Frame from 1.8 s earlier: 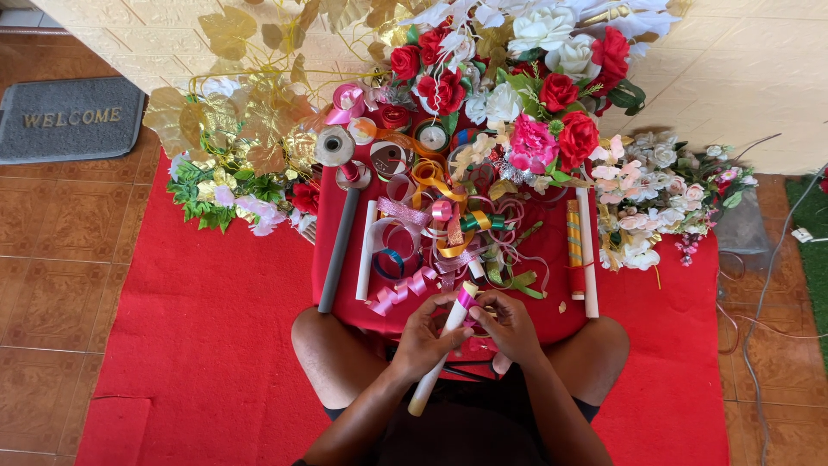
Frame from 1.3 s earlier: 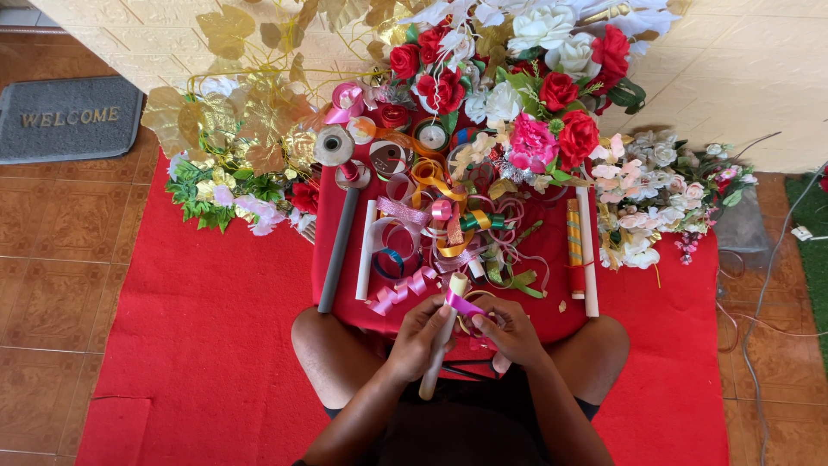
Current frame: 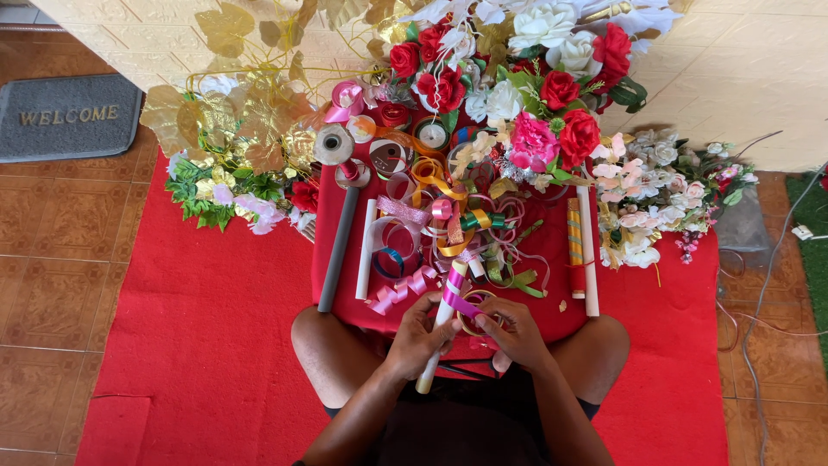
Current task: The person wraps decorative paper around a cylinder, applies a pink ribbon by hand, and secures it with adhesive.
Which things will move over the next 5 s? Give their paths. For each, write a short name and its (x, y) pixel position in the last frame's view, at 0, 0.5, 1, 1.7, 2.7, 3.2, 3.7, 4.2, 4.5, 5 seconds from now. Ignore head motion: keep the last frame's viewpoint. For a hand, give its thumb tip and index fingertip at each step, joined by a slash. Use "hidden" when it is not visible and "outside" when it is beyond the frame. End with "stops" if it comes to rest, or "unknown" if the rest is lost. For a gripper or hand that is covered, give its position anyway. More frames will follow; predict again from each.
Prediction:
magenta satin ribbon: (459, 303) (460, 304) (459, 305) (466, 314) (470, 316) (470, 314) (454, 299) (453, 301) stops
left hand: (462, 323)/(457, 301) (460, 324)/(453, 298) (456, 316)/(453, 298) (463, 328)/(455, 310) (466, 332)/(459, 309) (464, 329)/(457, 308) (450, 309)/(457, 305) stops
right hand: (475, 316)/(473, 326) (475, 318)/(477, 329) (476, 319)/(478, 330) (493, 316)/(488, 275) (504, 295)/(479, 286) (519, 289)/(480, 286) (452, 345)/(456, 313) (455, 332)/(459, 305) (457, 329)/(459, 314) (462, 322)/(459, 311)

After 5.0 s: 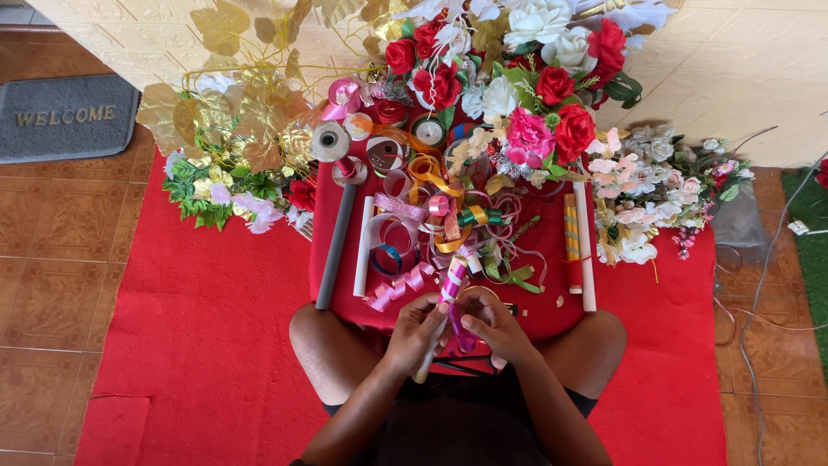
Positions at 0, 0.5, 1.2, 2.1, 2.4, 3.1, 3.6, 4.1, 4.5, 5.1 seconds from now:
white tube with taped ends: (440, 320) (437, 318) (426, 309) (440, 291) (440, 294) (447, 285) (449, 287) (453, 286) stops
left hand: (446, 306)/(453, 307) (440, 304)/(448, 305) (444, 314)/(441, 296) (440, 298)/(444, 286) (452, 310)/(447, 293) (446, 301)/(453, 289) (455, 307)/(457, 295) stops
right hand: (460, 319)/(457, 307) (462, 331)/(477, 338) (481, 326)/(485, 337) (493, 319)/(495, 335) (491, 320)/(491, 332) stops

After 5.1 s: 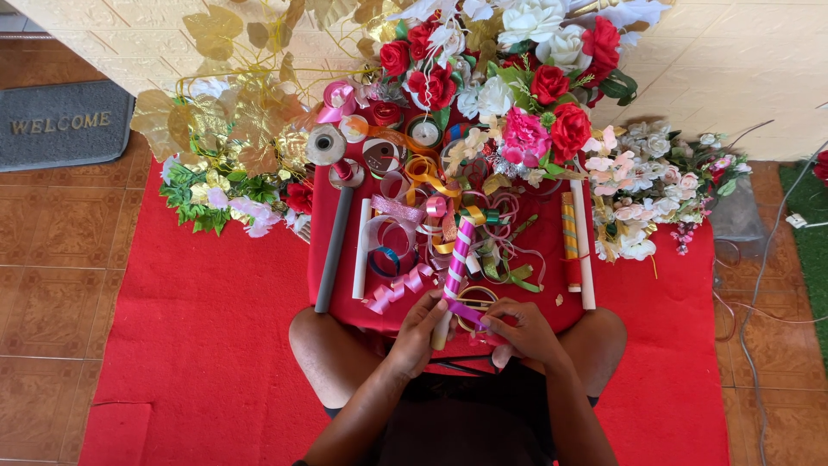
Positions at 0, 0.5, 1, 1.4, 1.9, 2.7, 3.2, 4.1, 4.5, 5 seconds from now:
right hand: (481, 320)/(485, 330) (480, 321)/(484, 331) (477, 323)/(481, 331) (475, 324)/(480, 333) stops

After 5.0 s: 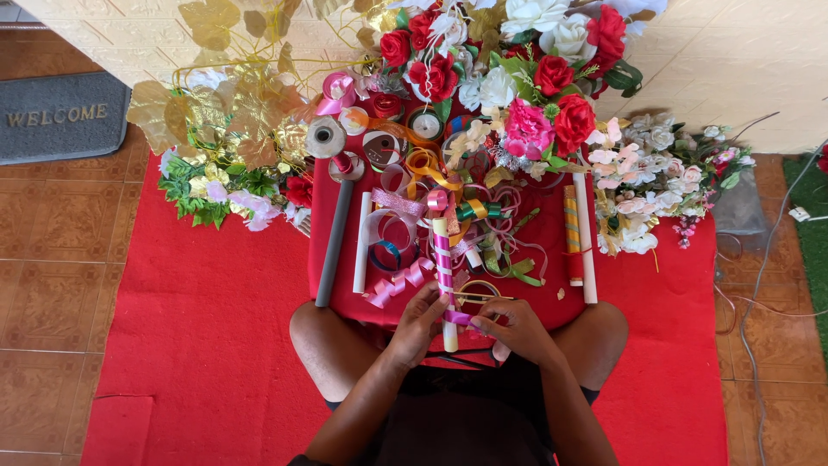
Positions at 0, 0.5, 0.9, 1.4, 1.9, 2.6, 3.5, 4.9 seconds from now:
white tube with taped ends: (445, 285) (444, 283) (449, 287) (446, 293) (425, 277) (413, 272) stops
magenta satin ribbon: (446, 285) (445, 284) (449, 286) (443, 289) (428, 280) (418, 275) (425, 280) (419, 273)
left hand: (447, 297)/(454, 285) (444, 295)/(451, 279) (452, 299)/(462, 284) (455, 305)/(460, 285) (434, 291)/(431, 272) (429, 285)/(422, 264) (435, 289)/(429, 267) (428, 282)/(422, 271)
right hand: (469, 321)/(475, 329) (473, 321)/(481, 331) (475, 319)/(480, 327) (470, 315)/(471, 326) (469, 303)/(451, 301) (472, 307)/(470, 283) (471, 318)/(486, 315) (452, 323)/(463, 322)

